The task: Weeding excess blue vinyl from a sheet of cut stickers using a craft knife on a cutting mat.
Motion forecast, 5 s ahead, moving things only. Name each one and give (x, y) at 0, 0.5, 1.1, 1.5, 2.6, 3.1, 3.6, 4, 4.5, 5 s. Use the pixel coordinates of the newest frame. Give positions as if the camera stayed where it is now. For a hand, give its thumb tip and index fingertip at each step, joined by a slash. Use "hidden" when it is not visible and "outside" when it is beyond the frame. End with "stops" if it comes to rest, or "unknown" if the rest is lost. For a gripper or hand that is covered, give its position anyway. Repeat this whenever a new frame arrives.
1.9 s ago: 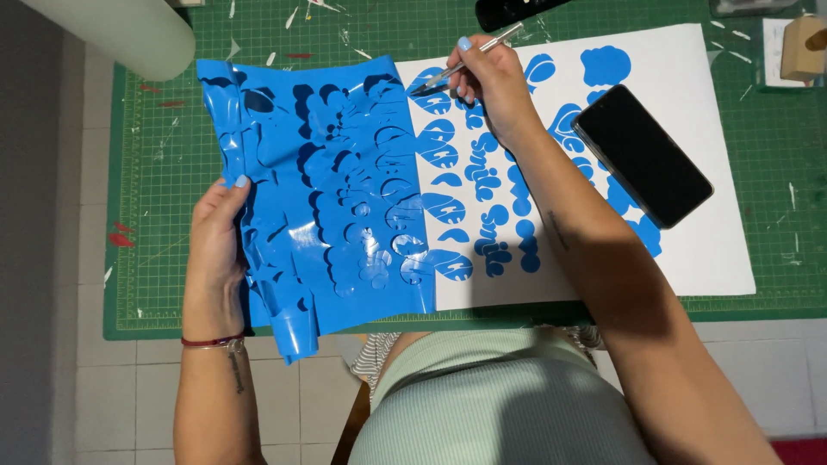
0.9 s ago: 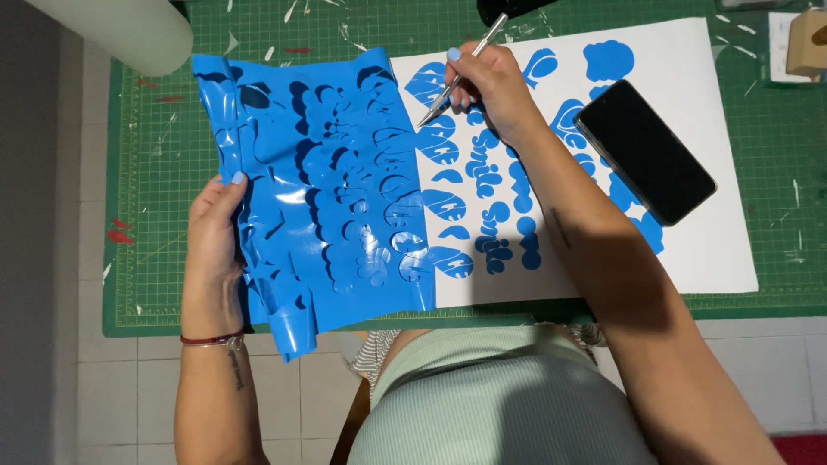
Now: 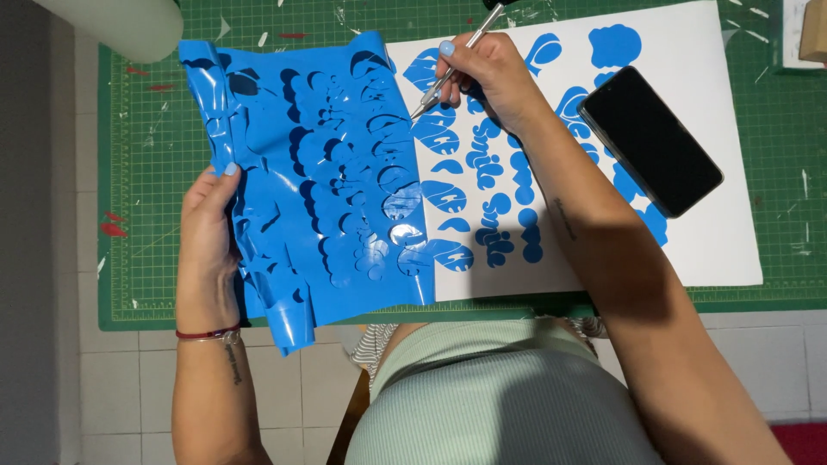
silver craft knife: (457, 61) (458, 58) (456, 62) (452, 66) (452, 71) (457, 71) (470, 109) (479, 138) (473, 155) (486, 196)
left hand: (236, 167)/(247, 152) (236, 167)/(247, 155) (232, 166)/(243, 152) (231, 168)/(241, 156) (229, 170)/(235, 168) (229, 169)/(238, 158) (230, 169)/(238, 165) (228, 168)/(236, 158) (228, 167)/(234, 168) (227, 167)/(237, 157)
right hand: (442, 49)/(436, 76) (447, 44)/(437, 70) (442, 51)/(438, 77) (434, 61)/(430, 85) (434, 67)/(429, 88) (443, 60)/(435, 82) unknown

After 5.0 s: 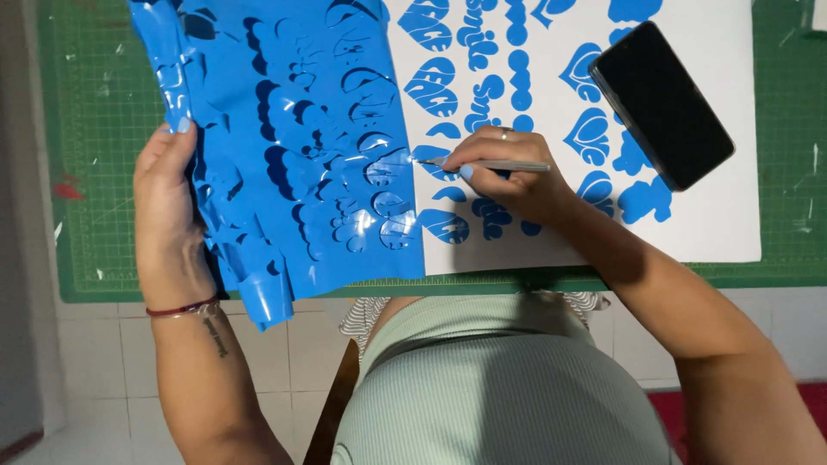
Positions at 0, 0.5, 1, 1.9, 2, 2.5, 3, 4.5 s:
silver craft knife: (485, 164) (479, 173) (497, 151) (479, 183) (484, 177) (488, 185) (478, 193) (494, 163)
left hand: (191, 121)/(204, 109) (195, 121)/(203, 120) (193, 121)/(202, 111) (190, 119)/(197, 116) (188, 120)/(195, 115) (187, 117)/(196, 107) (189, 115)/(198, 100) (200, 151)/(206, 118)
right hand: (475, 168)/(451, 168) (467, 173)/(449, 174) (483, 158)/(459, 162) (463, 188)/(447, 202) (464, 183)/(450, 201) (469, 195)/(451, 207) (471, 212)/(450, 208) (479, 169)/(459, 181)

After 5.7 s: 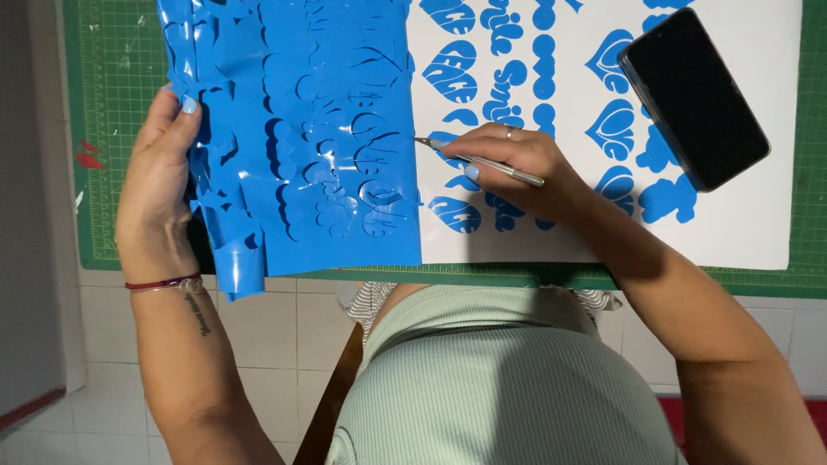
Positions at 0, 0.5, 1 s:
silver craft knife: (479, 160) (482, 159) (494, 180)
right hand: (478, 169)/(453, 151) (476, 160)/(454, 147) (487, 181)/(457, 184)

